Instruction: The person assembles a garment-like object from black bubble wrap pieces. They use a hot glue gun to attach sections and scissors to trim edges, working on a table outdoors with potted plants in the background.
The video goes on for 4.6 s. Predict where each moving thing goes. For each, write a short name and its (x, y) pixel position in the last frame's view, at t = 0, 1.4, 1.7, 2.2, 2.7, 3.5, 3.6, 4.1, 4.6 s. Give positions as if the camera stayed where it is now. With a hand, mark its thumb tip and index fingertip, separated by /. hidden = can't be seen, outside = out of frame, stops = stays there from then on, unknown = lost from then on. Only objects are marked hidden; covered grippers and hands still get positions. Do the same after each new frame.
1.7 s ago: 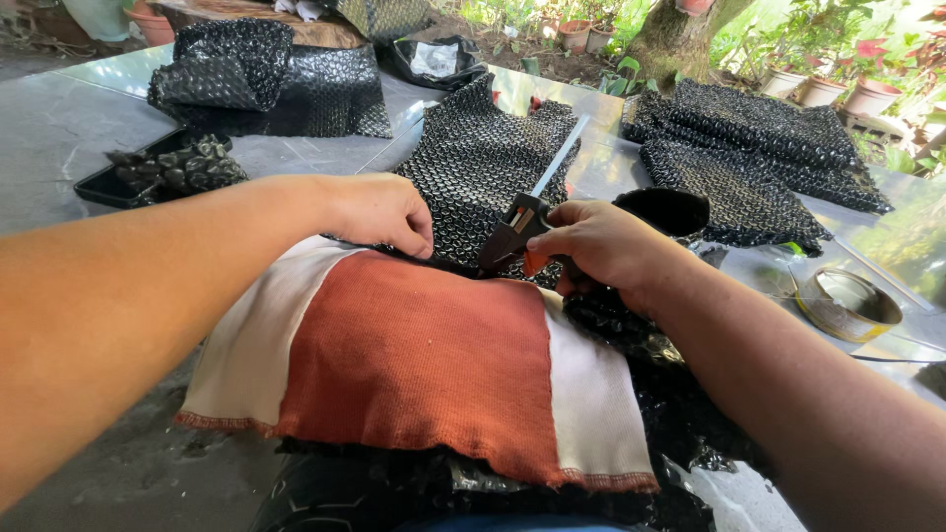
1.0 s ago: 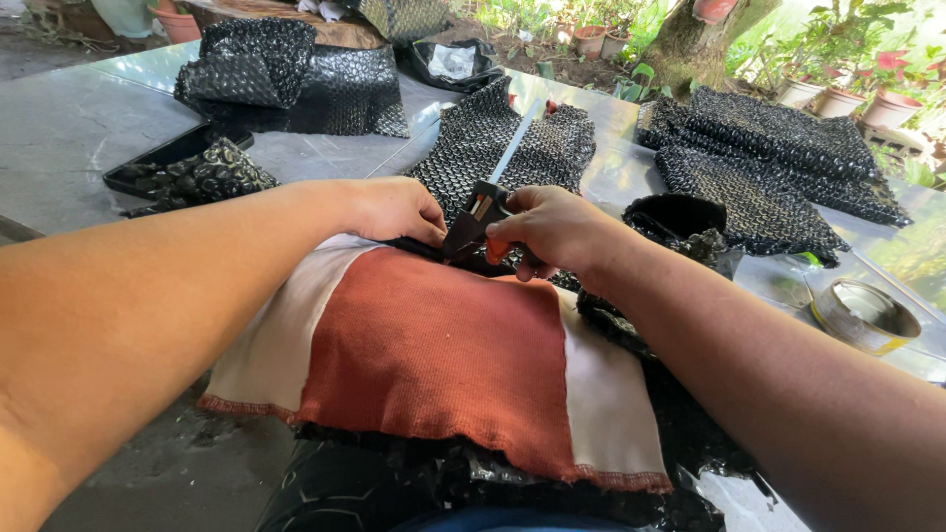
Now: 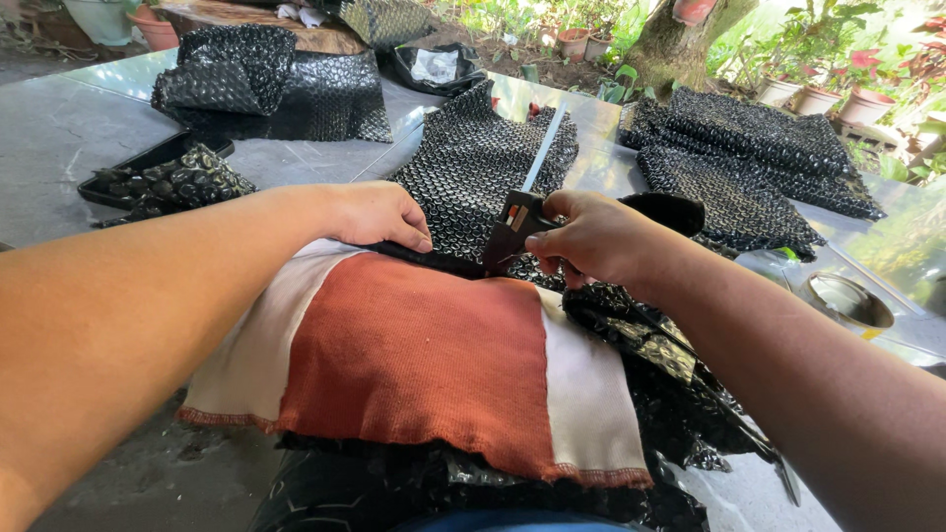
black hot glue gun: (516, 226) (429, 206) (449, 212) (469, 211) (355, 184) (354, 199) (354, 201) (348, 204) (367, 204)
rust and white garment covered in black bubble wrap: (458, 278) (444, 269) stops
left hand: (425, 250)/(424, 247) (364, 229)/(363, 223) (364, 233)/(363, 225) (356, 232)/(363, 222) (329, 224)/(342, 194) (315, 225)/(326, 220) (317, 224)/(320, 220) stops
right hand: (527, 242)/(529, 244) (445, 221)/(449, 219) (463, 230)/(468, 228) (485, 223)/(489, 224) (388, 204)/(386, 189) (386, 218)/(388, 205) (381, 221)/(381, 207) (376, 222)/(377, 214) (392, 219)/(401, 210)

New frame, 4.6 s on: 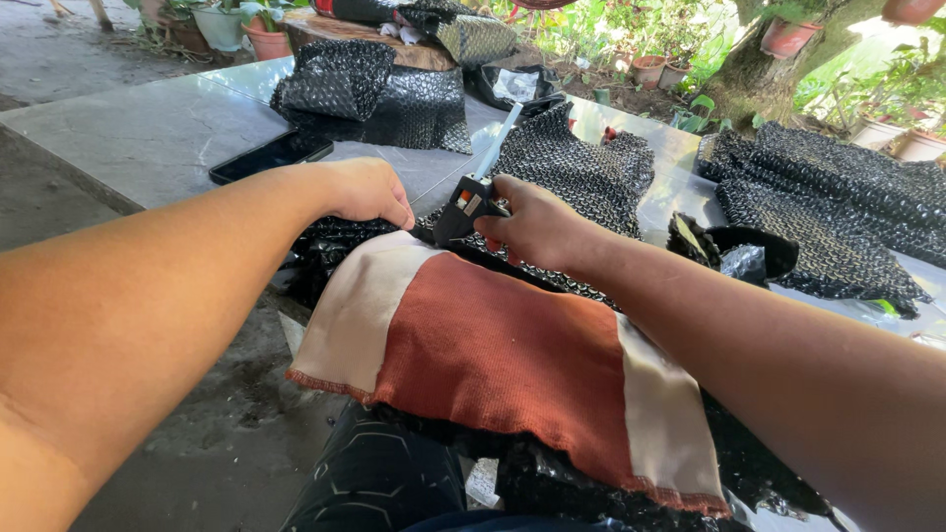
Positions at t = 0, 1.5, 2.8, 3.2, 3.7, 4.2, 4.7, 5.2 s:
black hot glue gun: (467, 207) (647, 224) (922, 344) (928, 342) (941, 339) stops
left hand: (406, 229)/(402, 224) (444, 199)/(456, 194) (521, 220)/(526, 217) (494, 222)/(508, 232) (484, 248)/(510, 272) (477, 250)/(505, 268) (444, 217)/(466, 219) (420, 213)/(439, 206)
right hand: (475, 224)/(484, 218) (654, 223)/(638, 227) (936, 341)/outside (813, 218)/(802, 217) (558, 285)/(536, 282) (550, 274)/(523, 282) (516, 253)/(488, 254) (489, 250)/(462, 240)

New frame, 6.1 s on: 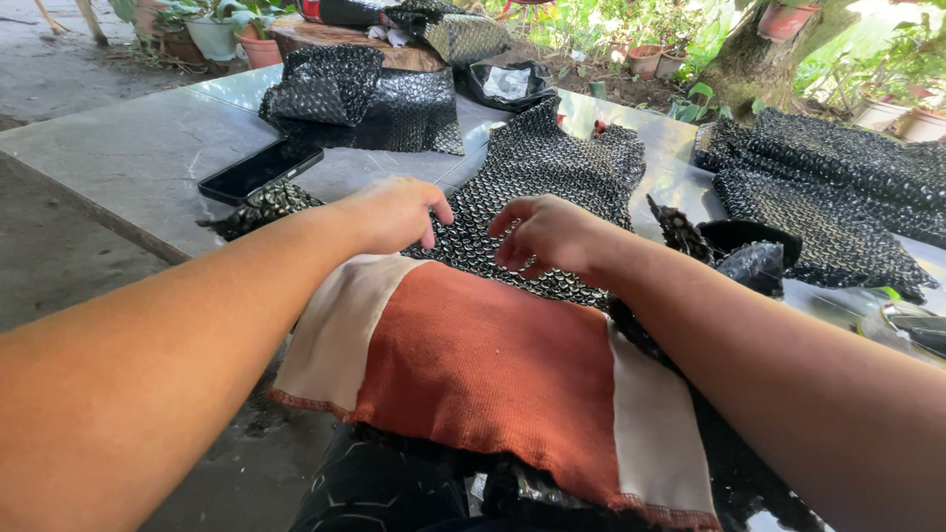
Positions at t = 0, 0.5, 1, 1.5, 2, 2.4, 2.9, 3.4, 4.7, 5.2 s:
folded black bubble wrap cone: (751, 254) (751, 254) (751, 254) (751, 254) (751, 254) (751, 254) (751, 254) (751, 254) (692, 267) (781, 181)
rust and white garment covered in black bubble wrap: (506, 284) (506, 284) (506, 284) (506, 284) (518, 300) (511, 298) (522, 289) (520, 274) (536, 281) (552, 281)
left hand: (413, 218)/(441, 220) (457, 255)/(485, 277) (488, 260)/(511, 279) (515, 257)/(539, 278) (615, 328)/(636, 330) (606, 303)/(624, 300) (609, 300)/(619, 294) (583, 285)/(597, 270) (616, 254)/(647, 255) (642, 270)/(668, 259)
right hand: (506, 250)/(488, 243) (558, 276)/(531, 271) (578, 278)/(549, 278) (604, 272)/(583, 262) (667, 337)/(653, 320) (680, 345)/(656, 327) (670, 326)/(646, 308) (627, 323)/(630, 307) (678, 297)/(695, 255) (792, 177)/(779, 166)

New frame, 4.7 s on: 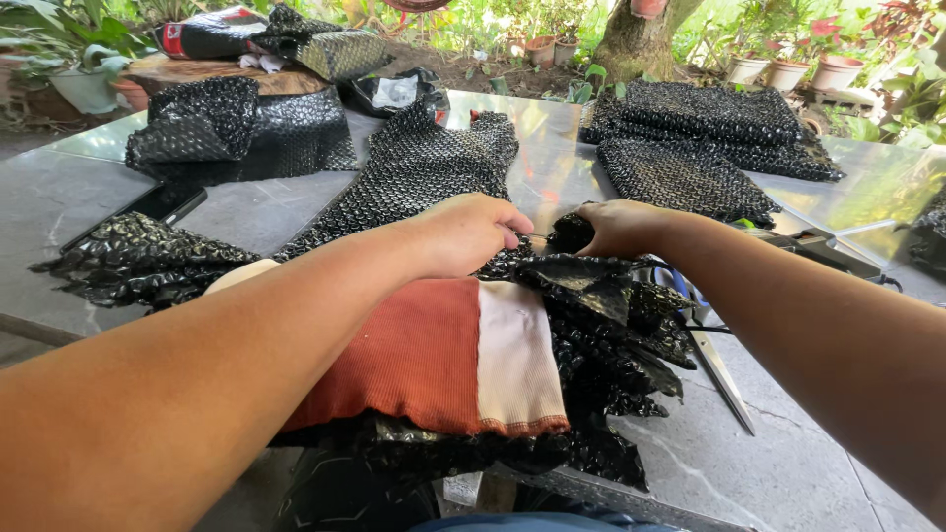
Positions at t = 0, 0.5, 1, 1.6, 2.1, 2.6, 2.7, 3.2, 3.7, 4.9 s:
black hot glue gun: (816, 248) (816, 248) (816, 248) (816, 248) (816, 248) (816, 248) (816, 248) (816, 248) (816, 248) (682, 140)
folded black bubble wrap cone: (573, 233) (617, 141) (532, 128) (510, 163) (480, 200) (509, 198) (504, 206) (481, 222) (523, 210) (447, 283)
left hand: (491, 238)/(523, 232) (513, 248)/(537, 232) (492, 75)/(497, 91) (459, 95)/(487, 111) (469, 129)/(475, 129) (475, 120)/(493, 138) (481, 127)/(495, 143) (464, 125)/(480, 140) (530, 131)/(535, 160) (473, 239)/(458, 245)
right hand: (571, 264)/(581, 222) (630, 136)/(619, 128) (577, 109)/(546, 118) (560, 107)/(496, 140) (524, 150)/(494, 154) (544, 149)/(522, 140) (548, 137)/(510, 151) (523, 185)/(510, 183) (624, 165)/(613, 182) (704, 144)/(679, 158)

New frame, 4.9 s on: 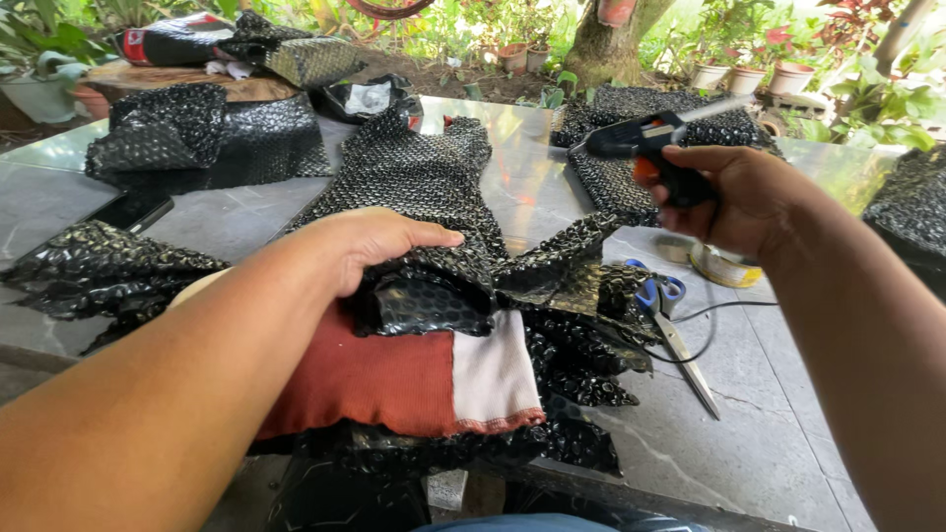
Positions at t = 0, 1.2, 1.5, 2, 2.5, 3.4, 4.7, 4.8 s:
black hot glue gun: (653, 145) (515, 199) (521, 198) (511, 199) (507, 189) (530, 200) (731, 244) (731, 244)
folded black bubble wrap cone: (432, 284) (441, 301) (444, 304) (444, 305) (446, 303) (443, 299) (432, 271) (431, 272)
left hand: (457, 241)/(443, 248) (461, 253)/(441, 267) (464, 256)/(447, 264) (463, 258)/(456, 265) (464, 260)/(455, 262) (455, 251)/(449, 253) (449, 212)/(445, 231) (451, 213)/(447, 240)
right hand: (674, 148)/(653, 162) (549, 178)/(544, 207) (553, 178)/(544, 203) (540, 178)/(524, 200) (532, 175)/(529, 196) (556, 184)/(544, 204) (741, 209)/(774, 214) (681, 178)/(698, 181)

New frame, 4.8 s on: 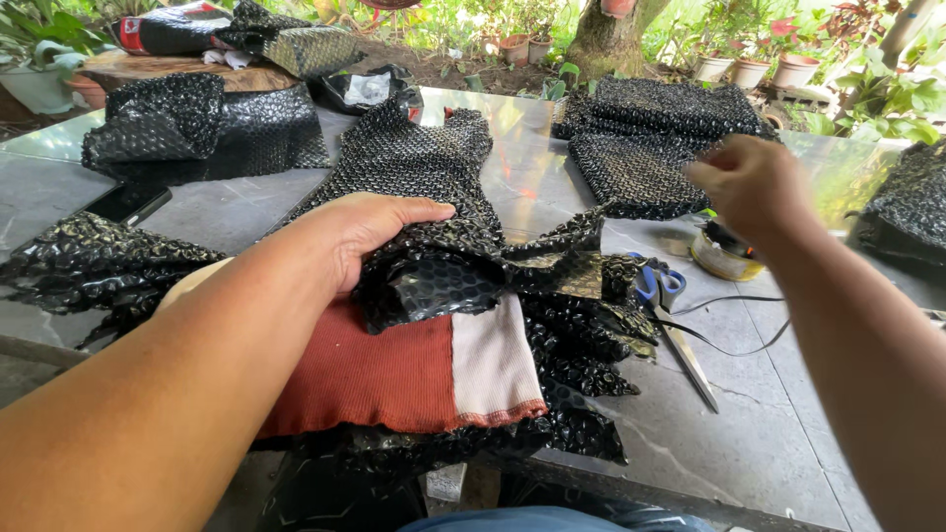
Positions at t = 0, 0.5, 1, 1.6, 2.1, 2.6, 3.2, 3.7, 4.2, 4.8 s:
folded black bubble wrap cone: (435, 266) (358, 242) (399, 280) hidden hidden (442, 316) (454, 315) (455, 326) stops
rust and white garment covered in black bubble wrap: (375, 281) (386, 288) (405, 279) (403, 277) (403, 281) (397, 296) (394, 282) (398, 287) stops
left hand: (456, 206)/(451, 233) (401, 192)/(368, 176) (455, 263)/(428, 230) (456, 250)/(460, 242) (465, 275)/(470, 269) (494, 324)/(480, 288) (475, 255)/(467, 263) (474, 288)/(467, 291) (474, 287)/(477, 276) (471, 281)/(482, 248)
right hand: (689, 172)/(707, 175) (486, 309)/(477, 298) (492, 321)/(494, 297) (492, 325)/(492, 305) (491, 327)/(491, 307) (510, 303)/(504, 295) (509, 297)/(489, 285) (521, 293)/(504, 288) stops

